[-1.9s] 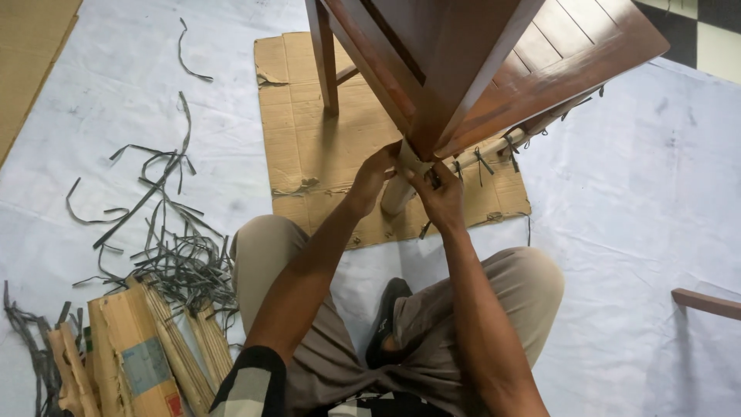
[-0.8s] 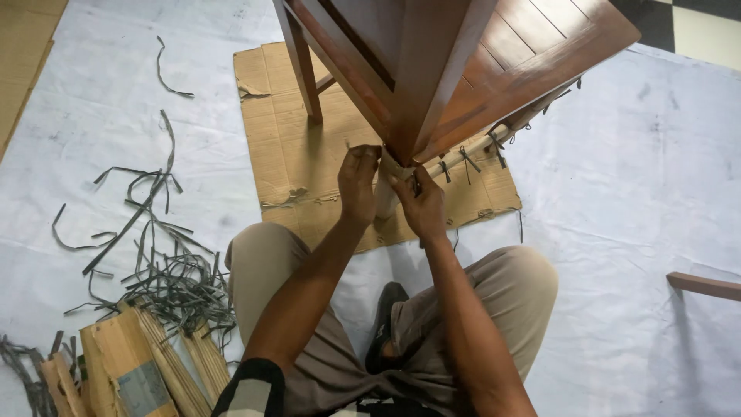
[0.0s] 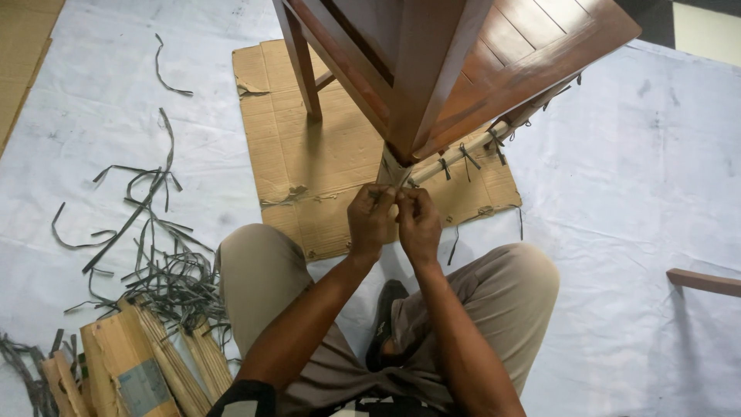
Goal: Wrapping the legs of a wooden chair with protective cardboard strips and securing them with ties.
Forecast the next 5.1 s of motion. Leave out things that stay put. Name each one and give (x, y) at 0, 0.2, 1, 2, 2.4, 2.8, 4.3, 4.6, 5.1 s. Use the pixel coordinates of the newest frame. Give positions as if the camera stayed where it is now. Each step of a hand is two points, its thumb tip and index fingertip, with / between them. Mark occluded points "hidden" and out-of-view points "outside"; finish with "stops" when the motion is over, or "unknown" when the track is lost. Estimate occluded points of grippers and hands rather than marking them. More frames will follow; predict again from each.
left hand: (392, 191)/(391, 191) (395, 194)/(394, 193) (403, 203)/(403, 201) (394, 199)/(404, 193) (403, 194)/(382, 155) (399, 192)/(382, 149) (401, 193)/(401, 189) (386, 186)/(387, 184) (378, 192)/(384, 187)
right hand: (404, 195)/(400, 196) (403, 198)/(399, 195) (405, 192)/(408, 192) (405, 192)/(403, 186) (403, 193)/(401, 189) (403, 193)/(402, 189) (410, 197)/(403, 191) (418, 187)/(420, 184) (423, 170)/(425, 175)

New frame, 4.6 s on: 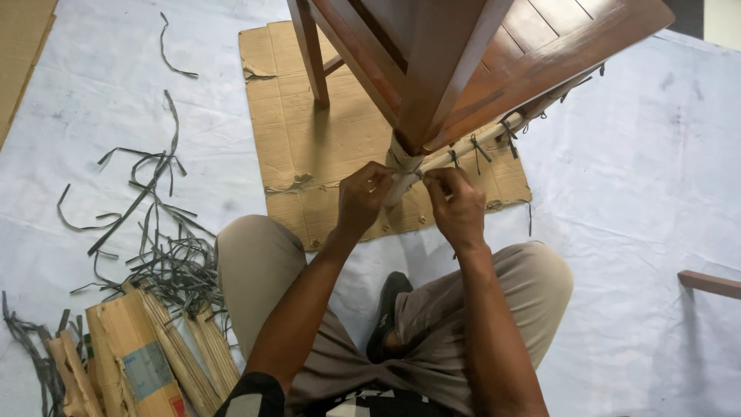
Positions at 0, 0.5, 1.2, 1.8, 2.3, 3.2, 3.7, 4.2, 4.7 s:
left hand: (393, 178)/(394, 176) (385, 184)/(391, 178) (384, 183)/(400, 173) (394, 189)/(405, 183) (385, 164)/(398, 169) (400, 178)/(402, 176) (401, 179)/(403, 176) (400, 180)/(401, 179) (397, 184)/(399, 169)
right hand: (426, 179)/(428, 177) (432, 162)/(434, 167) (431, 182)/(425, 176) (413, 186)/(410, 173) (413, 177)/(410, 169) (411, 182)/(411, 179) (411, 179)/(412, 174) (408, 182)/(406, 175) (408, 183)/(404, 176)

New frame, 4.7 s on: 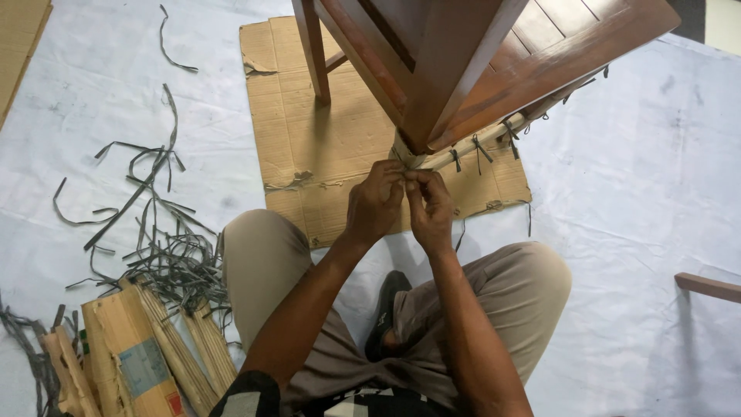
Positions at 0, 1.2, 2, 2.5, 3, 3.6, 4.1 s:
left hand: (400, 183)/(402, 168) (404, 177)/(411, 171) (398, 167)/(401, 166) (397, 173)/(399, 168) (390, 204)/(388, 205) (341, 240)/(342, 234) (295, 267)/(291, 265)
right hand: (411, 183)/(407, 175) (418, 176)/(412, 179) (429, 183)/(433, 180) (429, 196)/(432, 192) (397, 211)/(394, 210) (347, 248)/(350, 249) (322, 273)/(323, 269)

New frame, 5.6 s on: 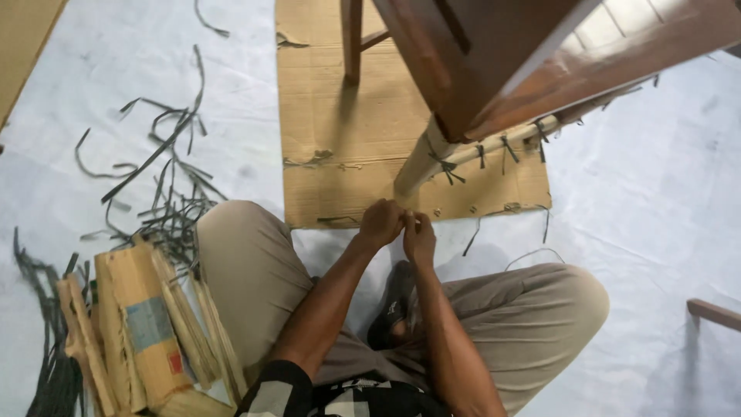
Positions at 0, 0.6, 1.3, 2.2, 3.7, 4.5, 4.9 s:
dark tie strip: (402, 217) (438, 208) (445, 206) (439, 148) (428, 186) (432, 180) (424, 181)
left hand: (403, 219)/(400, 222) (439, 210)/(435, 208) (397, 157)/(399, 157) (413, 147)/(413, 147) (431, 184)/(430, 185) (426, 193)/(428, 186) (416, 192)/(414, 190)
right hand: (407, 210)/(410, 214) (452, 205)/(449, 198) (525, 191)/(519, 196) (463, 157)/(459, 162) (427, 204)/(419, 204) (440, 200)/(438, 187) (438, 194)/(431, 184)

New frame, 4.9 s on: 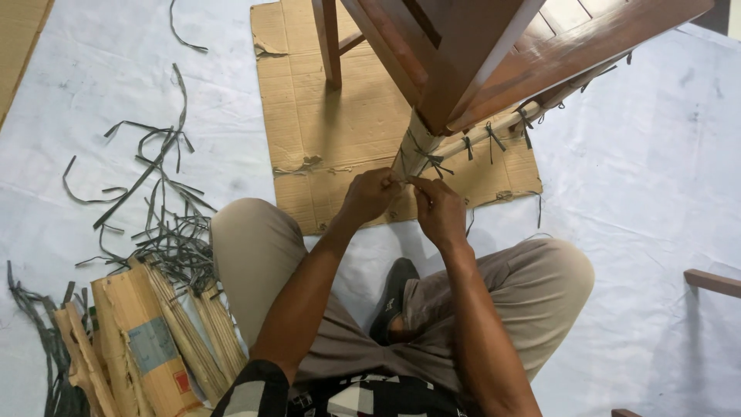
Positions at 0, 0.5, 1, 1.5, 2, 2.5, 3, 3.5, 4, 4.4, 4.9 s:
left hand: (399, 189)/(398, 188) (398, 171)/(401, 180) (410, 184)/(413, 172) (404, 184)/(400, 192) (391, 178)/(388, 182) (385, 159)/(382, 168) (381, 178)/(377, 184) (399, 196)/(398, 191) (404, 176)/(404, 173) (408, 175)/(408, 180) (401, 180)/(399, 181)
right hand: (419, 189)/(411, 179) (416, 186)/(413, 184) (417, 184)/(414, 182) (420, 189)/(418, 182) (430, 178)/(433, 180) (439, 176)/(442, 180) (428, 195)/(422, 183) (408, 186)/(403, 175) (408, 186)/(408, 182) (411, 187)/(407, 186) (406, 183)/(406, 176)

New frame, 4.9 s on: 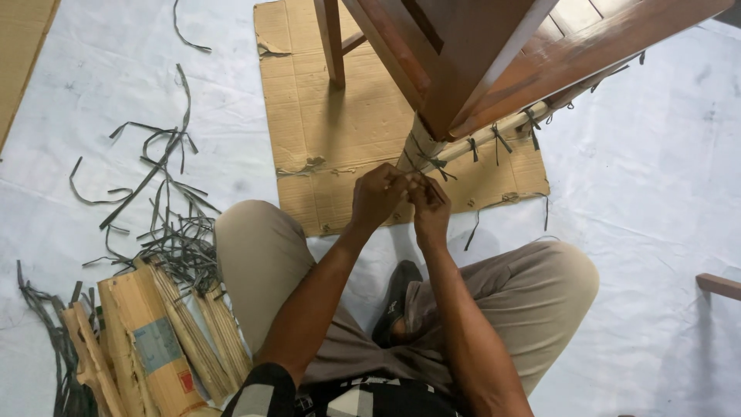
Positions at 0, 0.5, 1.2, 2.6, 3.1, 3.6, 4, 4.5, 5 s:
dark tie strip: hidden hidden hidden hidden hidden (273, 249) (305, 218) (364, 206) (393, 211)
left hand: (407, 180)/(404, 181) (404, 175)/(401, 170) (403, 154)/(402, 154) (299, 259)/(292, 253) (271, 280)/(255, 287) (287, 251)/(278, 249) (330, 229)/(324, 222) (344, 204)/(343, 193) (394, 203)/(391, 195)
right hand: (411, 183)/(412, 177) (412, 188)/(411, 179) (427, 193)/(428, 198) (314, 271)/(317, 266) (307, 281)/(311, 274) (310, 264)/(315, 261) (336, 219)/(333, 220) (388, 210)/(385, 217) (395, 209)/(391, 213)

